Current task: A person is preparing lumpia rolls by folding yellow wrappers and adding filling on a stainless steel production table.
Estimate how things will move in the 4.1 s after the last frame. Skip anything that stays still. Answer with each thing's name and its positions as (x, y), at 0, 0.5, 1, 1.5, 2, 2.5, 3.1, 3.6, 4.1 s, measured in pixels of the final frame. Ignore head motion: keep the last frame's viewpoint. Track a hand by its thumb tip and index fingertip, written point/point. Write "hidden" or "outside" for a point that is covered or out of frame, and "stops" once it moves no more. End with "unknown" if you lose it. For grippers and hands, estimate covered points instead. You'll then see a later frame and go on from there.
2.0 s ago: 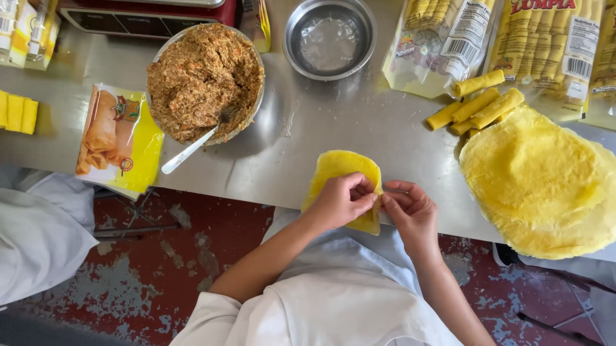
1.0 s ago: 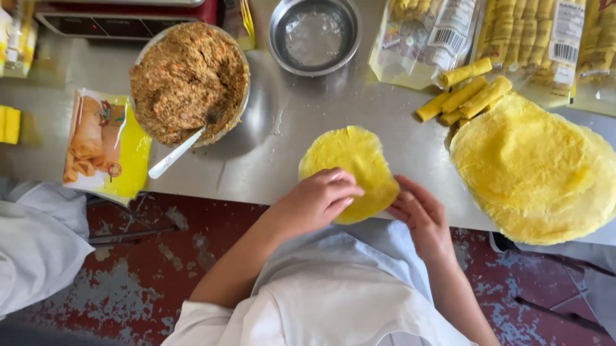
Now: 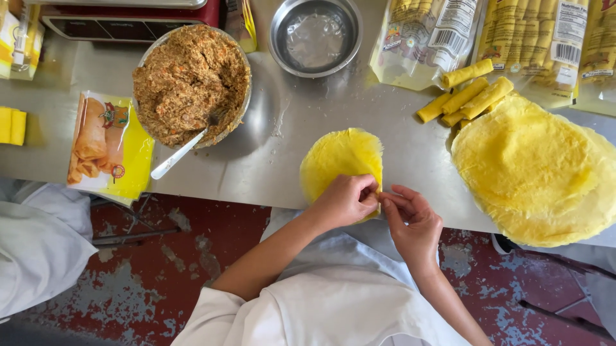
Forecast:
yellow lumpia wrapper: (342, 171) (342, 172) (342, 172) (342, 172) (342, 172) (348, 180) (359, 177) (358, 169) (352, 178)
left hand: (376, 198)/(375, 196) (370, 193)/(375, 196) (373, 196)/(377, 198) (380, 199)/(379, 198) (372, 198)/(374, 199) (374, 224)/(365, 222) (338, 204)/(351, 194) (387, 197)/(384, 195) (360, 215)/(367, 215)
right hand: (386, 203)/(394, 187) (386, 203)/(394, 187) (381, 201)/(392, 185) (384, 199)/(392, 186) (383, 198)/(388, 193) (385, 189)/(388, 180) (403, 206)/(398, 194) (399, 203)/(399, 193) (376, 178)/(376, 164)

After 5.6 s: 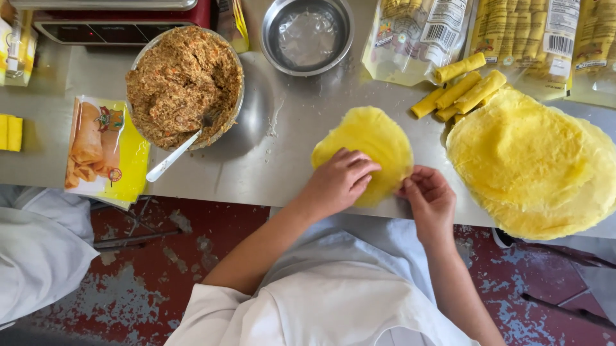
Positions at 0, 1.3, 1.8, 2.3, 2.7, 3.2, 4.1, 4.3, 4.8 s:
yellow lumpia wrapper: (366, 156) (376, 173) (377, 171) (378, 170) (379, 169) (377, 168) (375, 167) stops
left hand: (368, 176)/(377, 172) (341, 184)/(350, 171) (389, 210)/(392, 207) (392, 213)/(389, 212) (393, 206)/(389, 205) (391, 209)/(391, 208) (392, 193)/(390, 186) (392, 196)/(395, 194) (372, 177)/(379, 169)
right hand: (405, 181)/(407, 170) (449, 193)/(402, 184) (401, 220)/(407, 206) (396, 218)/(404, 209) (396, 214)/(407, 200) (394, 216)/(410, 197) (397, 210)/(400, 206) (403, 205)/(403, 198) (409, 201)/(407, 195)

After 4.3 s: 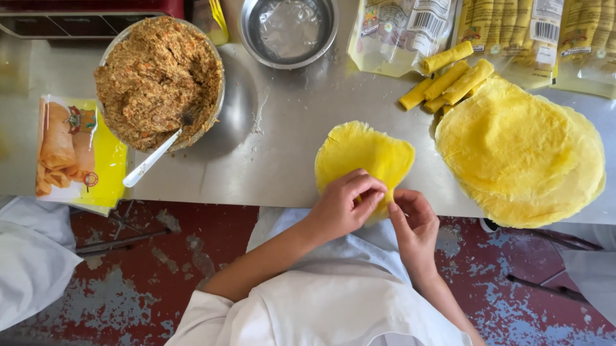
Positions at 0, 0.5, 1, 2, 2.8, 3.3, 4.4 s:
yellow lumpia wrapper: (363, 164) (359, 165) (350, 169) (350, 187) (354, 195) (336, 185) (328, 166)
yellow lumpia wrapper: hidden hidden hidden hidden hidden (415, 184) (507, 171)
left hand: (382, 194)/(385, 192) (361, 175)/(368, 167) (371, 187)/(366, 173) (351, 190)/(352, 186) (327, 185)/(330, 175) (298, 169)/(302, 168) (242, 180)/(249, 168)
right hand: (393, 202)/(392, 195) (399, 198)/(397, 192) (382, 192)/(379, 188) (377, 191)/(377, 183) (386, 182)/(380, 175) (449, 171)/(446, 185) (358, 207)/(345, 202)

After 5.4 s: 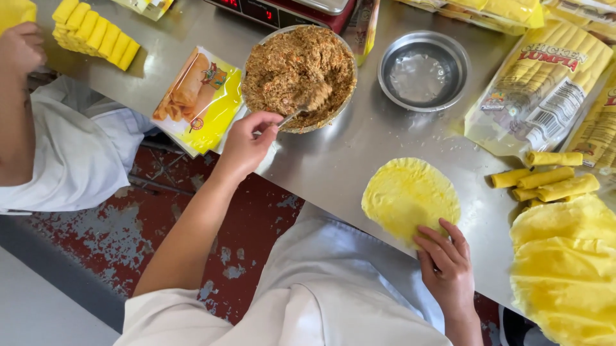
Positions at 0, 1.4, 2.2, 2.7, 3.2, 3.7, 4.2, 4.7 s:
yellow lumpia wrapper: (410, 199) (427, 192) (430, 193) (431, 189) (417, 206) (422, 207) (426, 208) (430, 198)
metal spoon: (292, 116) (280, 126) stops
left hand: (275, 128)/(284, 120) (399, 211)/(404, 204) (377, 195)/(397, 190) (403, 209)/(417, 207) (439, 117)/(424, 99) (408, 195)/(428, 170) (396, 232)/(415, 220) (410, 211)/(426, 207)
right hand: (423, 246)/(416, 239) (429, 225)/(429, 218) (455, 234)/(459, 230) (425, 218)/(423, 205) (417, 236)/(411, 223) (411, 235)/(411, 224) (439, 239)/(444, 225) (438, 221)/(438, 213)

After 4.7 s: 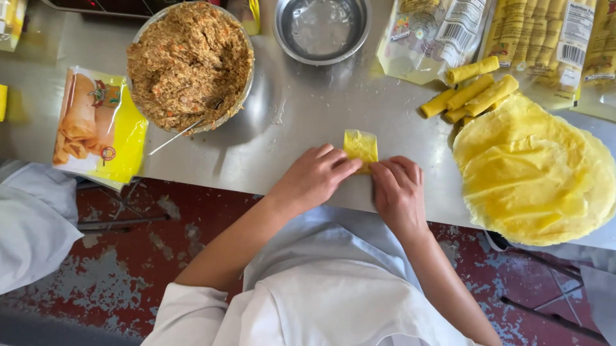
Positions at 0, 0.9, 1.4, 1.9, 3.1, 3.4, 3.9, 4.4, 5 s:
yellow lumpia wrapper: (361, 153) (361, 144) (365, 150) (478, 72) stops
yellow lumpia wrapper: (524, 181) (524, 181) (524, 181) (524, 181) (368, 184) (355, 150) (352, 156) stops
metal spoon: (184, 131) (184, 131) (184, 131) (184, 131) (184, 131) (184, 131) (168, 106) (194, 107) (321, 172)
left hand: (347, 173)/(360, 164) (338, 150)/(352, 141) (356, 164)/(364, 138) (357, 165)/(366, 159) (339, 160)/(355, 151) (290, 162)/(302, 155) (141, 127)/(153, 126) (177, 119)/(188, 117) (285, 182)/(299, 179)
right hand: (375, 173)/(373, 165) (376, 153)/(370, 142) (377, 157)/(376, 126) (492, 57)/(519, 36) (402, 176)/(403, 164) (385, 192)/(369, 186) (370, 198)/(361, 196) (371, 199)/(362, 197) (375, 201)/(371, 196)

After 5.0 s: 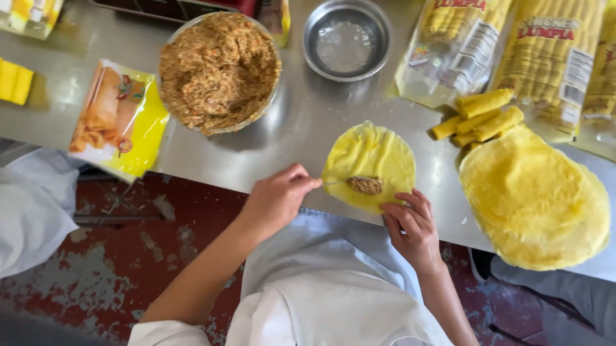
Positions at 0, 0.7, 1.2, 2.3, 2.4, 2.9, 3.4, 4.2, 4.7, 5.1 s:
yellow lumpia wrapper: (369, 168) (377, 152) (377, 150) (379, 170) (380, 170) (381, 166) (378, 159) (382, 150) (488, 114) (487, 116)
metal spoon: (337, 182) (220, 132) stops
left hand: (303, 187)/(317, 186) (357, 183)/(361, 174) (336, 160)/(352, 149) (378, 104)/(372, 86) (389, 150)/(396, 130) (381, 186)/(386, 179) (366, 175)/(384, 164) (378, 162)/(382, 138) (379, 167)/(385, 156) (378, 166)/(385, 158)
right hand: (386, 213)/(383, 209) (374, 185)/(370, 175) (379, 180)/(377, 164) (383, 200)/(382, 183) (382, 197)/(383, 181) (403, 191)/(401, 175) (400, 177)/(394, 168) (397, 163)/(392, 138) (504, 105)/(548, 79) (537, 173)/(575, 174)

